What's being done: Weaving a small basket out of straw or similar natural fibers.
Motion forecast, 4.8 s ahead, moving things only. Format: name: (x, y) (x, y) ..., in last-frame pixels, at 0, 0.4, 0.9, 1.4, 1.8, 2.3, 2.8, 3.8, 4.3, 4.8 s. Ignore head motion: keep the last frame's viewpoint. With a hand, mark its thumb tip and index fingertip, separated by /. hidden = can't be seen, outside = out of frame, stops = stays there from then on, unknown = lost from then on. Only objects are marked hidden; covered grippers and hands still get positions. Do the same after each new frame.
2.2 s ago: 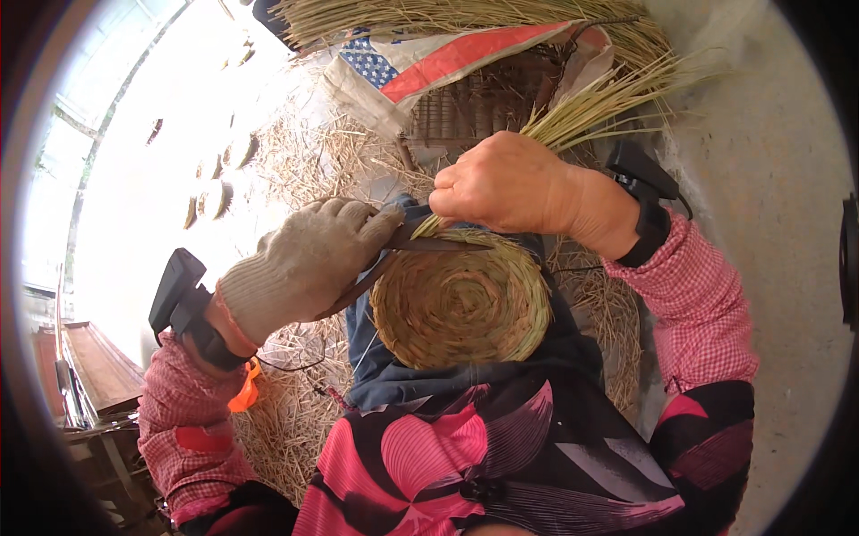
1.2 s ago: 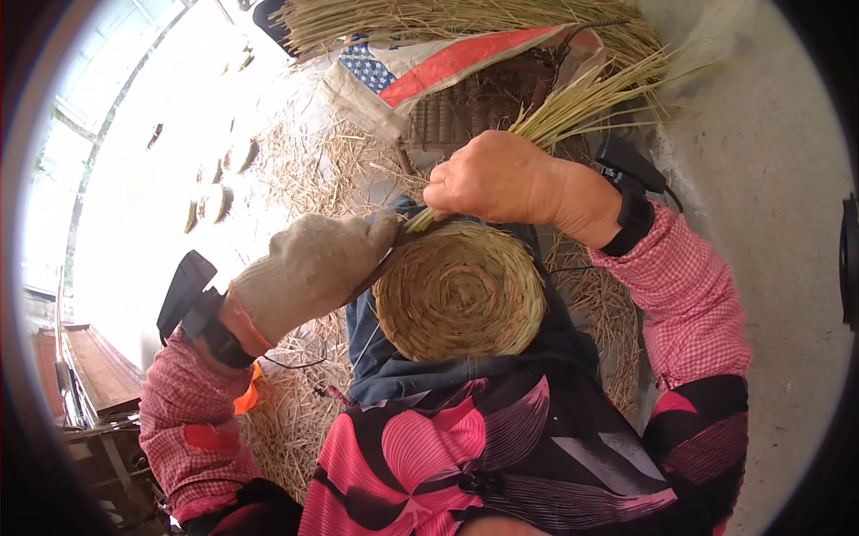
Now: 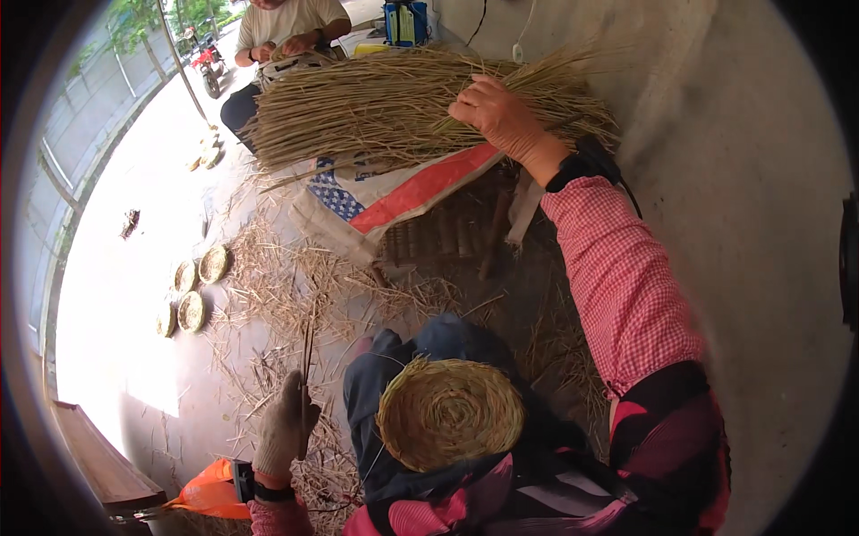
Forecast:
small woven straw basket: (450, 413) (450, 413) (450, 413) (450, 413) (450, 413) (450, 413) (450, 413) (454, 375) (469, 301) (472, 321)
large metal scissors: (305, 382) (299, 384) (305, 388) (307, 399) (295, 398) (325, 422) (380, 386) (285, 408) (433, 434) (442, 439)
bunch of straw strands: (517, 94) (573, 112) (564, 79) hidden hidden hidden hidden hidden hidden hidden
left hand: (311, 411)/(296, 378) (308, 406)/(297, 381) (309, 410)/(301, 385) (316, 417)/(309, 402) (311, 421)/(297, 393) (328, 453)/(317, 413) (375, 405)/(362, 384) (300, 439)/(284, 406) (424, 455)/(412, 430) (441, 448)/(440, 424)
right hand: (464, 114)/(457, 113) (519, 132)/(508, 126) (501, 81)/(491, 71) (465, 126)/(463, 118) (481, 138)/(469, 120) (385, 355)/(403, 354) (383, 343)/(384, 337) (492, 330)/(485, 322) (525, 283)/(511, 278) (528, 294)/(511, 287)

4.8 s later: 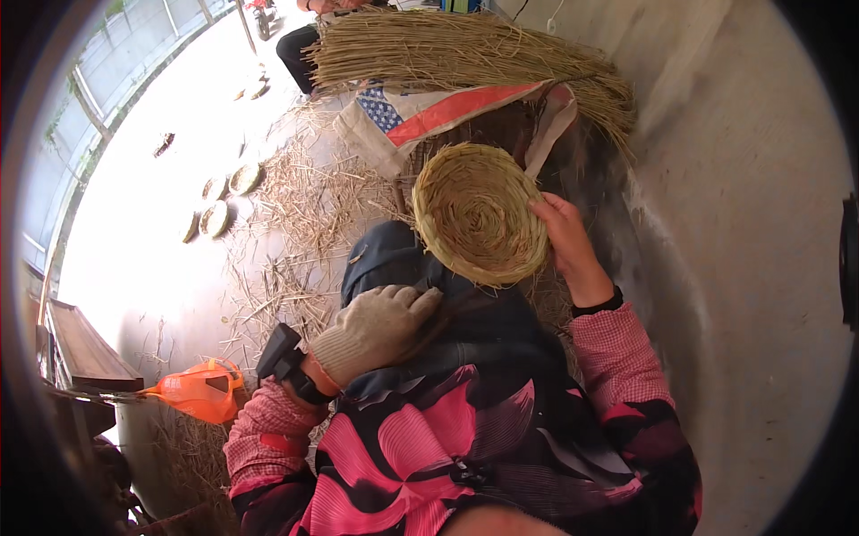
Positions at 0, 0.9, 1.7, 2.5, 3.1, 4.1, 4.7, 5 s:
small woven straw basket: (481, 214) (551, 201) (587, 184) (484, 193) (562, 177) (598, 196) (612, 205) (608, 190)
large metal scissors: (432, 322) (437, 325) (444, 302) (382, 135) (467, 183) (528, 186) (536, 179) (506, 171)
left hand: (430, 326)/(434, 301) (397, 268)/(404, 258) (413, 334)/(427, 292) (417, 171)/(399, 114) (449, 211)/(453, 147) (507, 208)/(520, 162) (515, 212)/(525, 161) (501, 211)/(503, 163)
right hand: (534, 202)/(520, 197) (574, 216)/(554, 201) (580, 207)/(558, 210) (557, 198)/(511, 187) (637, 186)/(606, 165) (658, 209)/(644, 201) (677, 212)/(650, 190) (670, 198)/(642, 180)

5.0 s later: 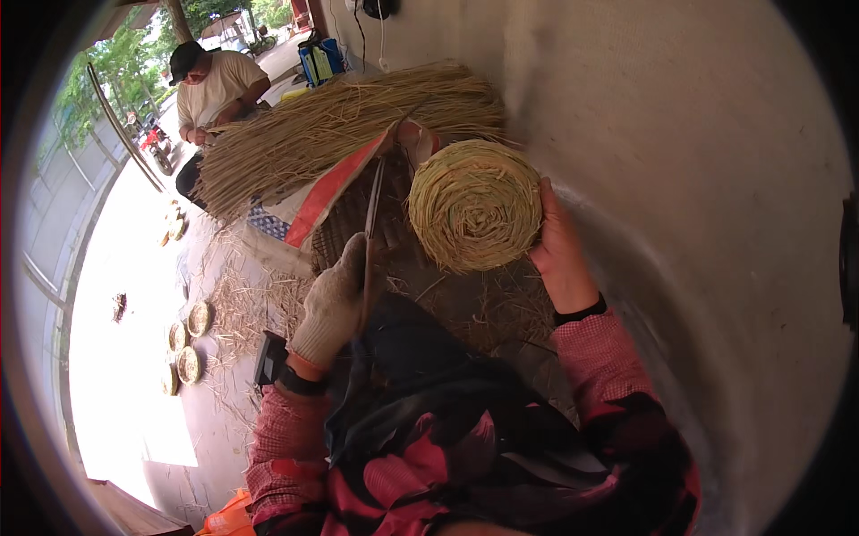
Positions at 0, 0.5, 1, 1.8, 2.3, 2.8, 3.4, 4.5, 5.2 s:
small woven straw basket: (475, 205) (449, 222) (460, 204) (448, 211) (446, 211) (470, 205) (458, 207) (473, 198) (469, 212)
large metal scissors: (369, 241) (409, 239) (417, 243) (408, 249) (417, 242) (424, 256) (430, 256) (389, 255) (433, 262)
left hand: (382, 280)/(364, 235) (388, 262)/(376, 216) (415, 259)/(392, 213) (408, 265)/(380, 222) (416, 275)/(401, 243) (422, 271)/(401, 232) (431, 286)/(404, 247) (394, 283)/(371, 245) (417, 297)/(404, 259)
right hand: (544, 176)/(512, 172) (513, 185)/(479, 187) (510, 191)/(487, 185) (483, 204)/(469, 202) (486, 211)/(473, 206) (502, 200)/(489, 186) (473, 232)/(472, 219) (525, 193)/(505, 183) (520, 198)/(499, 185)

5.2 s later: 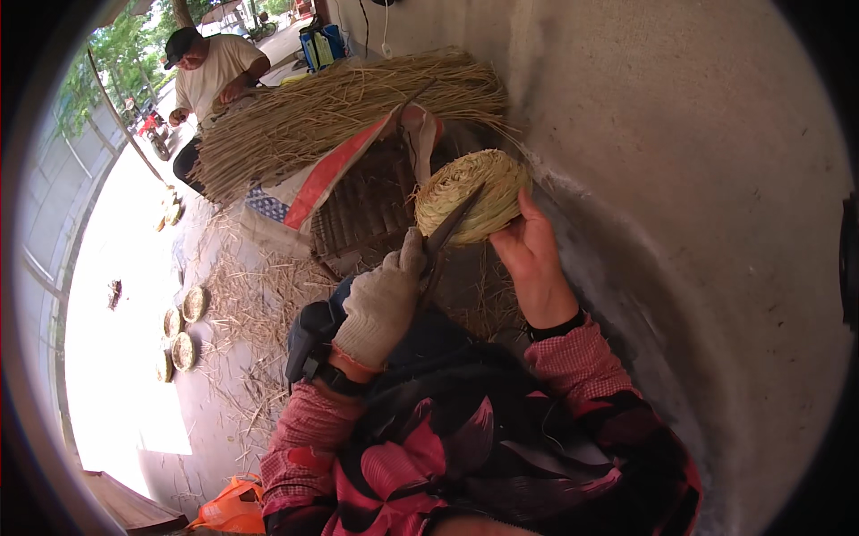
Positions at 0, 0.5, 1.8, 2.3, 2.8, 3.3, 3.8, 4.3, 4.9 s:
small woven straw basket: (471, 196) (474, 178) (482, 199) (495, 196) (495, 196) (504, 156) (487, 155) stops
large metal scissors: (434, 245) (393, 247) (389, 234) (379, 236) (377, 226) (439, 247) (423, 228) (414, 220) (413, 228)
left hand: (417, 280)/(405, 242) (397, 282)/(366, 235) (393, 282)/(374, 230) (387, 291)/(379, 248) (396, 297)/(393, 253) (449, 299)/(434, 252) (462, 268)/(415, 230) (447, 255)/(427, 229) (436, 301)/(447, 265)
right hand: (523, 183)/(502, 171) (545, 192)/(521, 168) (559, 209)/(530, 183) (563, 206)/(541, 183) (561, 209)/(540, 186) (555, 191)/(534, 163) (540, 204)/(516, 176) unknown

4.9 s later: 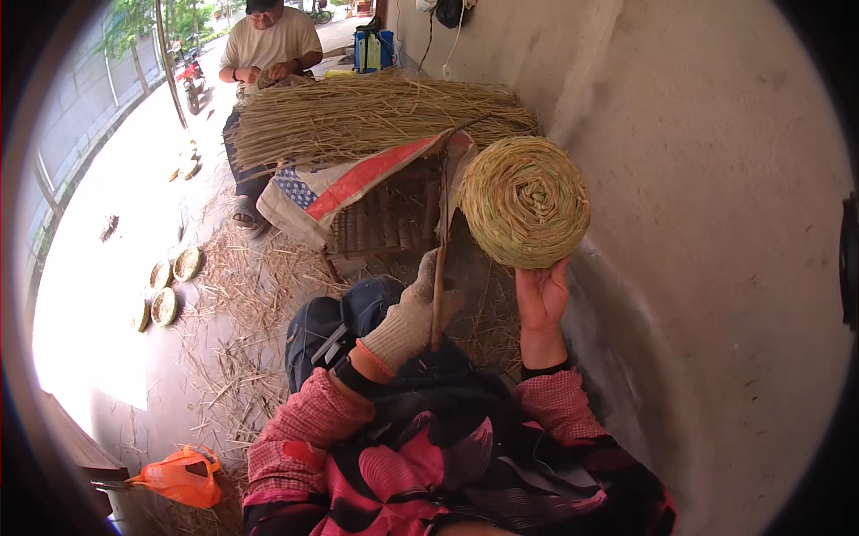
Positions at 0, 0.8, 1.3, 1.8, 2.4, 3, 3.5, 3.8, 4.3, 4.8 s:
small woven straw basket: (525, 202) (539, 209) (548, 213) (511, 238) (500, 290) (485, 280) (493, 270) (474, 234) (357, 220) (249, 351)
large metal scissors: (443, 248) (446, 247) (400, 224) (379, 184) (230, 366) (286, 420) (262, 441) (246, 433) (237, 449) (237, 449)
left hand: (449, 321)/(467, 289) (468, 289)/(464, 274) (401, 251)/(388, 227) (372, 205)/(366, 185) (241, 375)/(241, 386) (297, 428)/(287, 427) (272, 452)/(264, 452) (253, 430)/(249, 429) (189, 441)/(186, 438) (296, 394)/(272, 360)

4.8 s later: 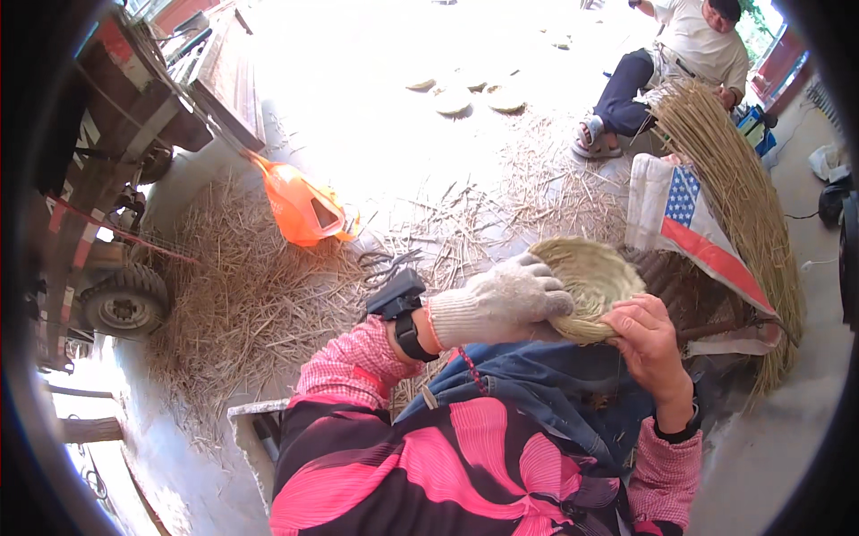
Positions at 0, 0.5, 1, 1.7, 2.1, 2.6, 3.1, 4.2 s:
small woven straw basket: (585, 288) (452, 302) (431, 74) stops
thin white string: hidden hidden hidden hidden hidden (749, 268) (799, 306) (775, 336)
left hand: (549, 345)/(569, 301) (463, 297)/(455, 288) (476, 174)/(470, 149) (590, 288)/(600, 273) (605, 326)/(621, 315) (610, 327)/(623, 315) (621, 241)/(628, 237) (760, 312)/(767, 296)
right hand: (613, 341)/(613, 319) (648, 359)/(658, 342) (648, 351)/(656, 337) (699, 341)/(705, 333) (735, 274)/(741, 266) (747, 264)/(746, 265) (813, 312)/(809, 312) (820, 293)/(814, 290)

